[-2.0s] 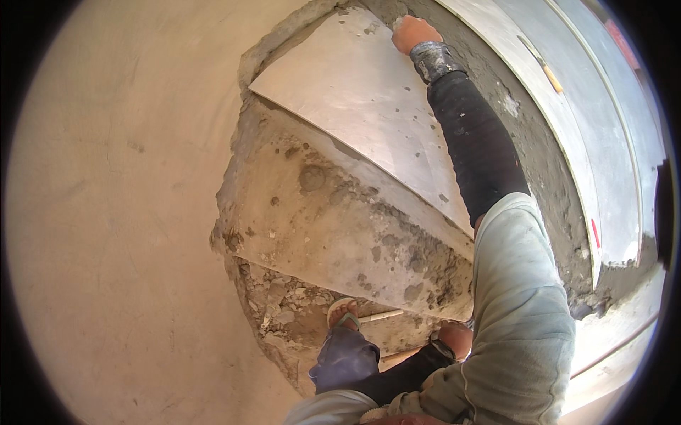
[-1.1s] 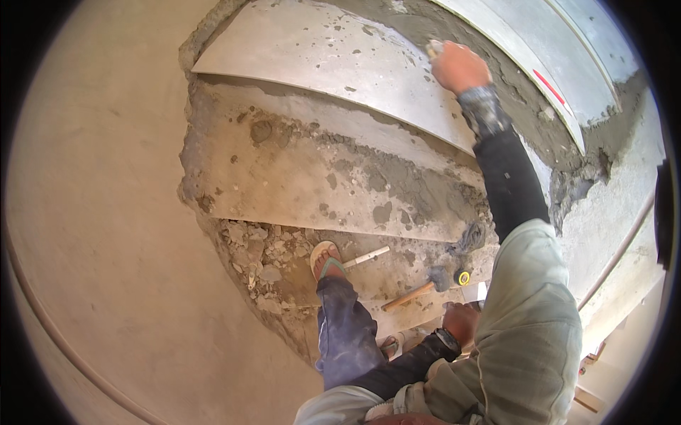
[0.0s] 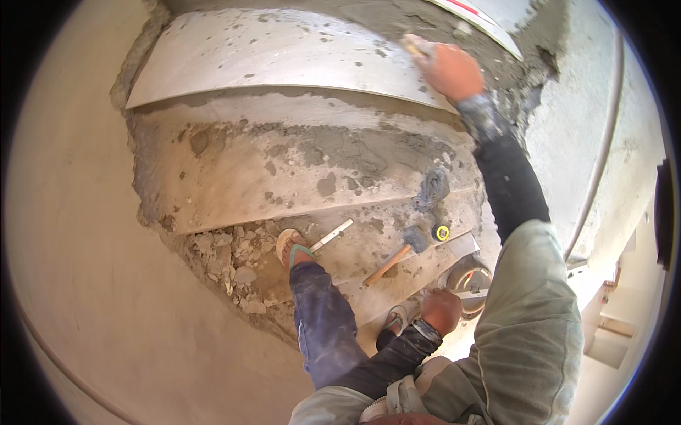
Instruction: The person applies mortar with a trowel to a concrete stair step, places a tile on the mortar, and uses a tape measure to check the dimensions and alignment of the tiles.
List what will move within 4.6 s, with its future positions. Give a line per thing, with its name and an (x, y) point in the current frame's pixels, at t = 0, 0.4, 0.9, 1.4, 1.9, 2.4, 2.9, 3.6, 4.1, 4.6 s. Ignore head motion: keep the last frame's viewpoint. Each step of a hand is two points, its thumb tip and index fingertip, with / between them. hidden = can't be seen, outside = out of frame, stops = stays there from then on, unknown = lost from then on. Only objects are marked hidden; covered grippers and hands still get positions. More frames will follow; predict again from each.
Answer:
wooden-handled trowel: (413, 47) (465, 74) (522, 138) (500, 150) (412, 73) (399, 40) (415, 56) (506, 194) (449, 81) (399, 105)
left hand: (451, 308)/(447, 306) (450, 317)/(447, 309) (445, 329)/(443, 318) (438, 330)/(436, 327) (439, 329)/(438, 321) (438, 325)/(436, 316) (439, 327)/(438, 317) (439, 324)/(436, 321) (435, 333)/(435, 323) (433, 347)/(436, 333)
right hand: (419, 56)/(414, 43) (469, 87)/(479, 86) (522, 149)/(521, 128) (496, 174)/(493, 168) (398, 62)/(397, 65) (380, 27)/(379, 29) (392, 45)/(395, 47) (489, 216)/(494, 211) (452, 82)/(443, 84) (420, 120)/(411, 130)

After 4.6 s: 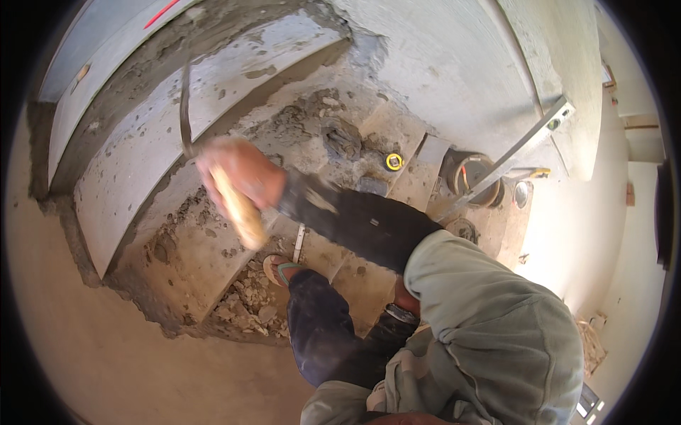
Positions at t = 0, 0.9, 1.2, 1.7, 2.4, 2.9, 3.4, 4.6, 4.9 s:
wooden-handled trowel: (194, 152) (315, 68) (348, 102) (472, 259) (460, 275) (460, 275) hidden hidden hidden
yellow and black tape measure: (394, 161) (394, 161) (394, 161) (394, 161) (394, 161) (415, 177) (486, 285) (534, 294) (536, 313)
left hand: (441, 291)/(438, 274) (444, 297)/(439, 284) (442, 304)/(436, 293) (442, 316)/(437, 304) (446, 315)/(440, 305) (435, 288)/(428, 280) (460, 292)/(448, 281) outside outside
right hand: (209, 150)/(212, 165) (310, 51)/(301, 58) (339, 111)/(347, 116) (468, 281)/(473, 272) (408, 188)/(416, 174) (409, 181)/(409, 172) (475, 278)/(462, 276) (520, 276)/(500, 277) (518, 305)/(501, 303)

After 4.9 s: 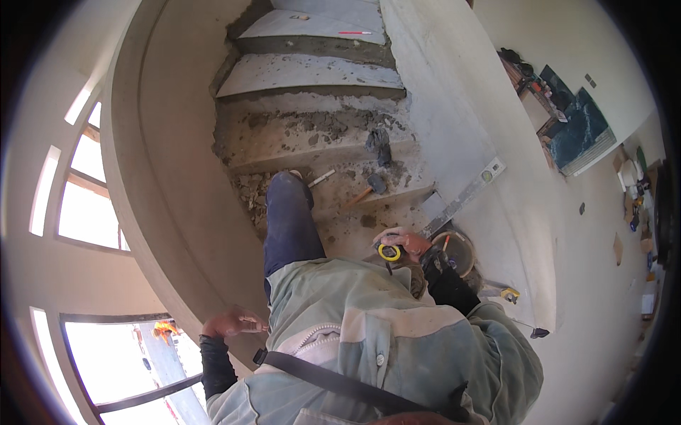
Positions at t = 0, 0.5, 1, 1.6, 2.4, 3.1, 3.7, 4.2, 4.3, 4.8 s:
yellow and black tape measure: (389, 250) (329, 175) (315, 121) (403, 7) (392, 11) (397, 14) (392, 25) (393, 26) (389, 23) (418, 149)
left hand: (262, 329)/(264, 322) (336, 186)/(336, 185) (337, 161)/(336, 159) (299, 144)/(288, 133) (295, 153)/(289, 146) (294, 153)/(289, 148) (296, 152)/(291, 147) (300, 153)/(295, 148) (299, 156)/(294, 152) (180, 250)/(173, 247)
right hand: (384, 243)/(377, 240) (336, 212)/(339, 177) (346, 169)/(335, 134) (405, 15)/(393, 6) outside (399, 6)/(391, 1) (389, 1)/outside (391, 2)/(391, 0) (390, 3)/(389, 1) (430, 162)/(436, 149)

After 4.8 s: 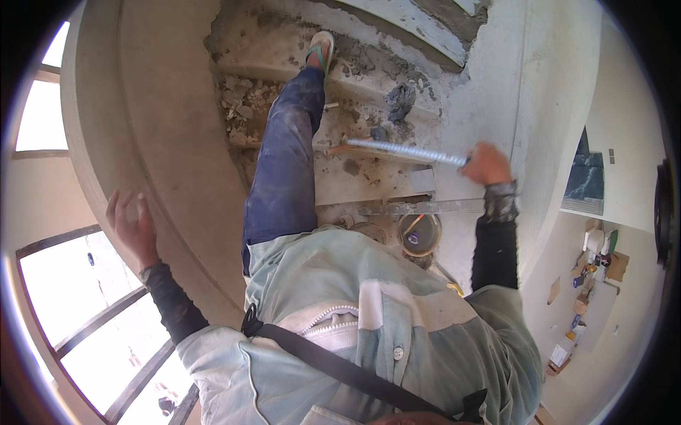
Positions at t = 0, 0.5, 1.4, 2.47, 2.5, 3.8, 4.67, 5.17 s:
yellow and black tape measure: (469, 164) (413, 265) (449, 117) hidden hidden outside outside outside
left hand: (139, 195)/(130, 191) (114, 183)/(101, 178) (104, 159)/(81, 168) (65, 132)/(61, 149) (65, 132)/(62, 149) (72, 146)/(69, 166) (74, 149)/(69, 168) (73, 139)/(71, 139)
right hand: (465, 172)/(477, 160) (412, 269)/(419, 265) (433, 113)/(437, 116) unknown

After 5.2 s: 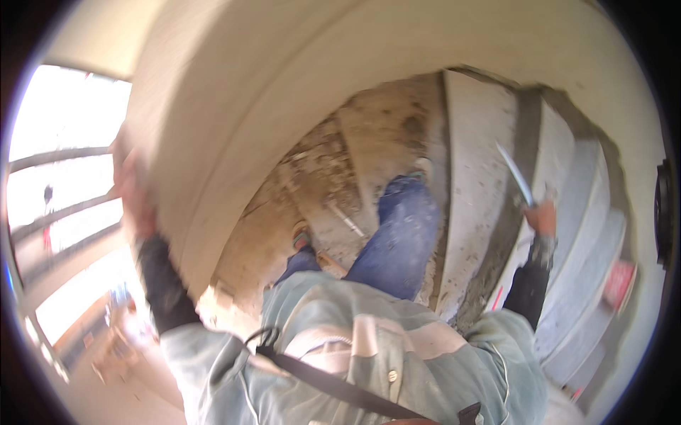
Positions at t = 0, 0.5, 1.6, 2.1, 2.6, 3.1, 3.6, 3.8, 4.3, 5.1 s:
yellow and black tape measure: (533, 208) (475, 267) (172, 288) (198, 339) (200, 333) (202, 326) (214, 299) (217, 297) (191, 320) (160, 300)
left hand: (134, 166)/(130, 145) (171, 287)/(164, 274) (342, 350)/(348, 344) (407, 244)/(415, 246) (474, 289)/(485, 292) (488, 290)/(489, 287) (467, 306)/(469, 304) (408, 317)/(410, 314) (336, 368)/(346, 358) (308, 365)/(315, 362)
right hand: (525, 205)/(549, 181) (459, 276)/(474, 244) (181, 297)/(181, 289) (210, 341)/(208, 338) (218, 336)/(218, 329) (205, 323)/(212, 325) (228, 304)/(225, 298) (225, 306)/(217, 296) (199, 326)/(194, 318) (154, 305)/(157, 299)

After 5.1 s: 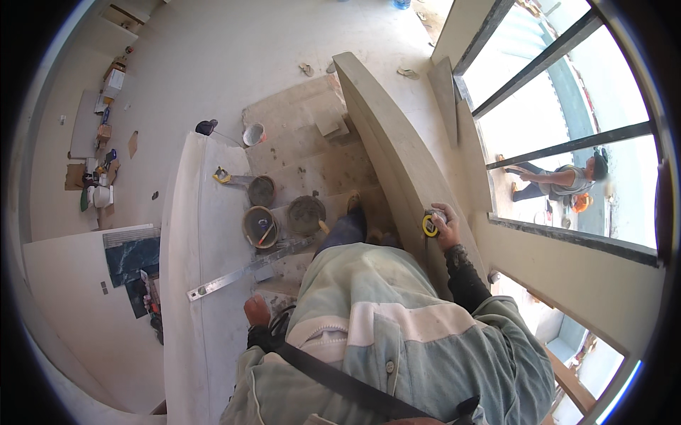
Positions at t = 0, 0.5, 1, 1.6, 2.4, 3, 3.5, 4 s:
yellow and black tape measure: (431, 224) (384, 160) hidden hidden hidden hidden (271, 104) (261, 116)
red pen with white cap: hidden (240, 202) (175, 126) (163, 124) (165, 77) (203, 33) (235, 43) (262, 57)
left hand: (259, 297)/(260, 303) (257, 215)/(258, 220) (208, 181)/(218, 174) (193, 145)/(195, 137) (182, 97)/(183, 91) (206, 60)/(208, 57) (242, 46)/(244, 47) (268, 65)/(270, 67)
right hand: (433, 214)/(431, 207) (386, 162)/(377, 155) (333, 85)/(300, 88) (282, 102)/(282, 101) (259, 91)/(262, 90) (238, 28)/(237, 20) (275, 99)/(275, 102) (266, 111)/(268, 117)

